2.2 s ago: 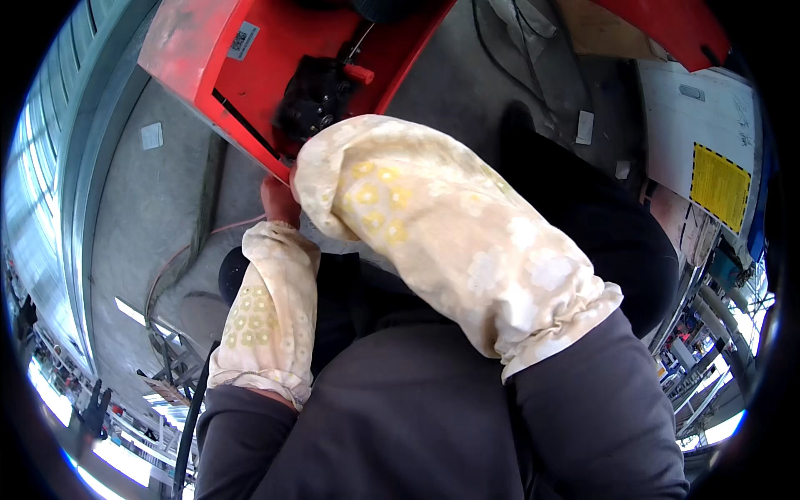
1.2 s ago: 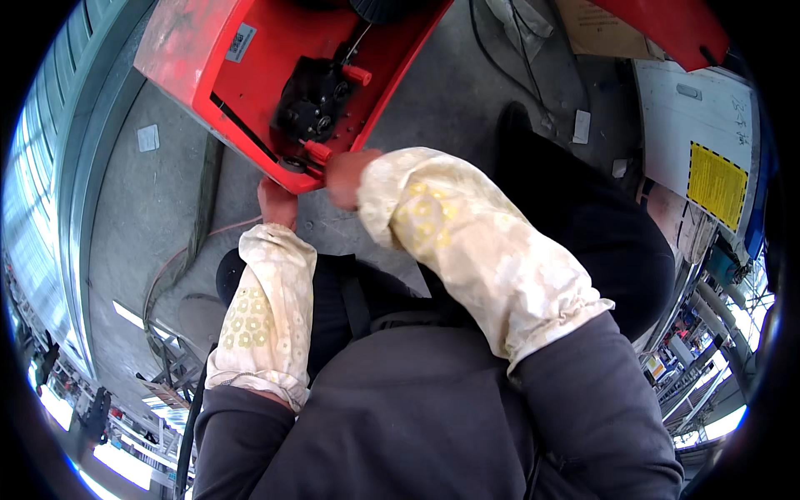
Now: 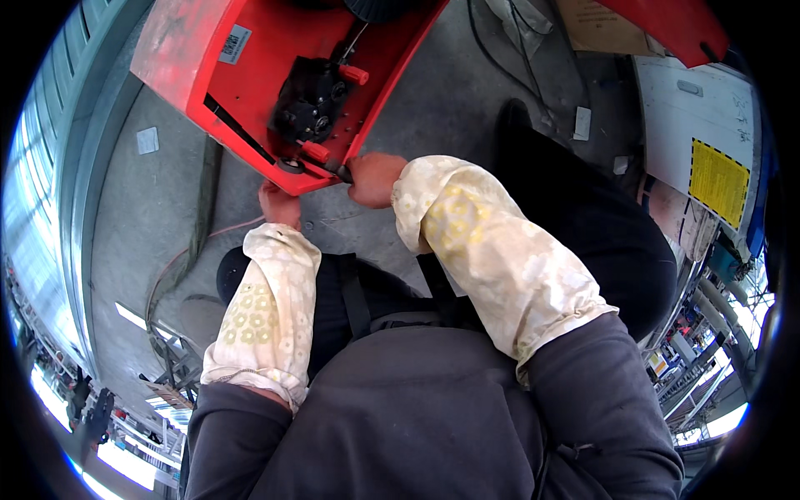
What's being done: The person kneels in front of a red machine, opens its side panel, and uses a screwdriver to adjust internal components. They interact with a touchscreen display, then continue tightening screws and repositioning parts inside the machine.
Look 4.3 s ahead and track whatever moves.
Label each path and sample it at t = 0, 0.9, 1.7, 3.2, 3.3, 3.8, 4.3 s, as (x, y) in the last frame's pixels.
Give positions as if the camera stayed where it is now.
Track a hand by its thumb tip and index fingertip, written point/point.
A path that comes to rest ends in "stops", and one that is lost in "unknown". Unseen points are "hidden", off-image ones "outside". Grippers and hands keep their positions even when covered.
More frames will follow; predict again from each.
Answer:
red-handled needle-nose pliers: (341, 175) (352, 169) (356, 168) (439, 178) stops
right hand: (361, 189)/(358, 180) (372, 185)/(366, 169) (374, 182)/(367, 169) (313, 171)/(309, 161) (309, 169)/(305, 158) (314, 169)/(317, 165) (312, 169)/(311, 164)

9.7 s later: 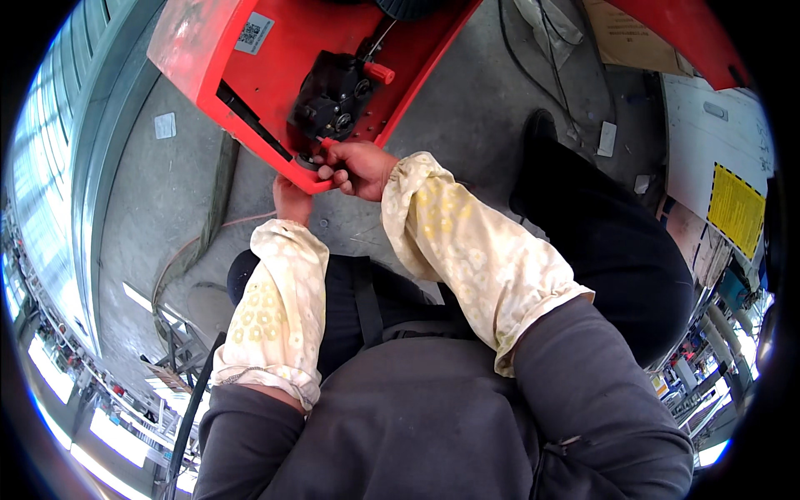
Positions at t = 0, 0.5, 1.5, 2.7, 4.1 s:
left hand: (303, 162)/(311, 154) (296, 163)/(308, 154) (308, 169)/(306, 160) (309, 172)/(304, 158) (298, 164)/(290, 151)
right hand: (328, 160)/(322, 158) (328, 162)/(320, 160) (331, 161)/(324, 159) (382, 118)/(387, 116) (382, 121)/(390, 116)

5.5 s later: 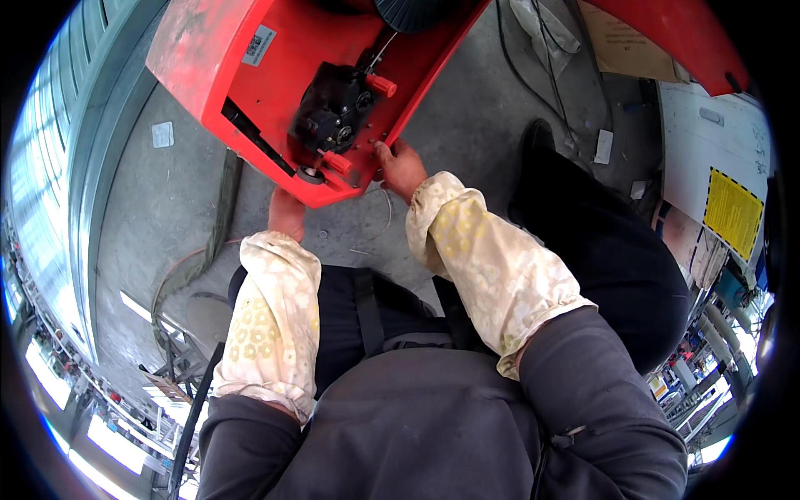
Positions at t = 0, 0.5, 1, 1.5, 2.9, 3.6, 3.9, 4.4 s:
red-handled needle-nose pliers: hidden hidden hidden hidden (432, 208) (362, 193) (337, 184) (350, 184)
right hand: (377, 143)/(378, 147) (376, 145)/(377, 147) (382, 149)/(392, 146) (335, 173)/(329, 170) (439, 224)/(439, 208) (384, 214)/(384, 201) (362, 201)/(361, 194) (352, 203)/(355, 194)

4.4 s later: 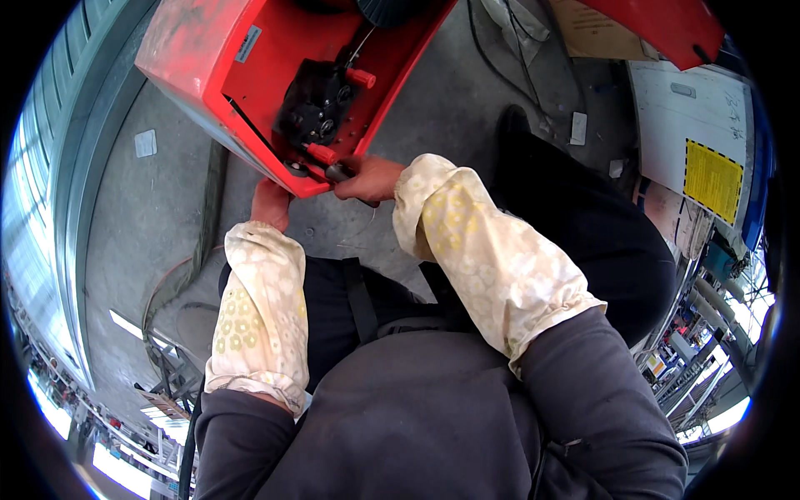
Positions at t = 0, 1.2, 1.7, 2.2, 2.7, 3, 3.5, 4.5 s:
red-handled needle-nose pliers: (336, 172) (342, 170) (339, 172) (330, 177) (332, 176) (323, 175) (334, 178) (319, 174)
right hand: (339, 193)/(340, 186) (345, 184)/(357, 158) (349, 190)/(362, 160) (335, 194)/(357, 166) (344, 192)/(359, 164) (332, 189)/(355, 165) stops

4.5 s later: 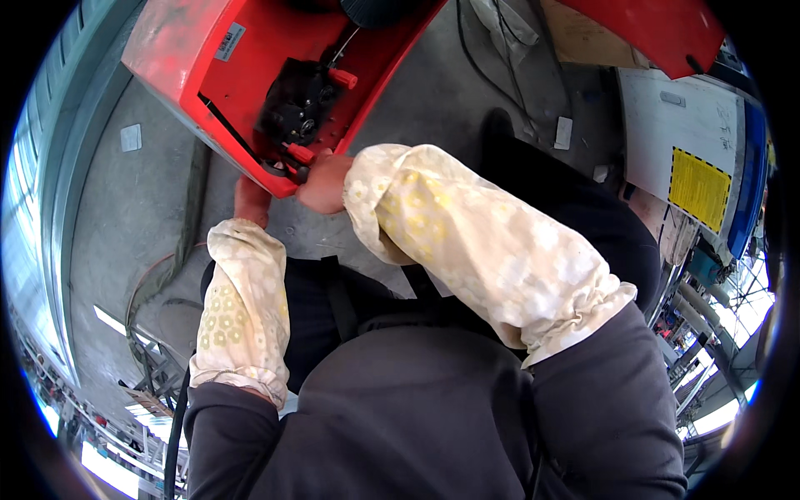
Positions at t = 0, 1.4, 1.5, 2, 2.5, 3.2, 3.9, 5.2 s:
right hand: (307, 187)/(334, 168) (311, 192)/(332, 170) (319, 192)/(335, 168) (328, 196)/(335, 181) (325, 202)/(334, 201) (319, 196)/(328, 195) (331, 197)/(331, 191) (325, 195)/(326, 187)

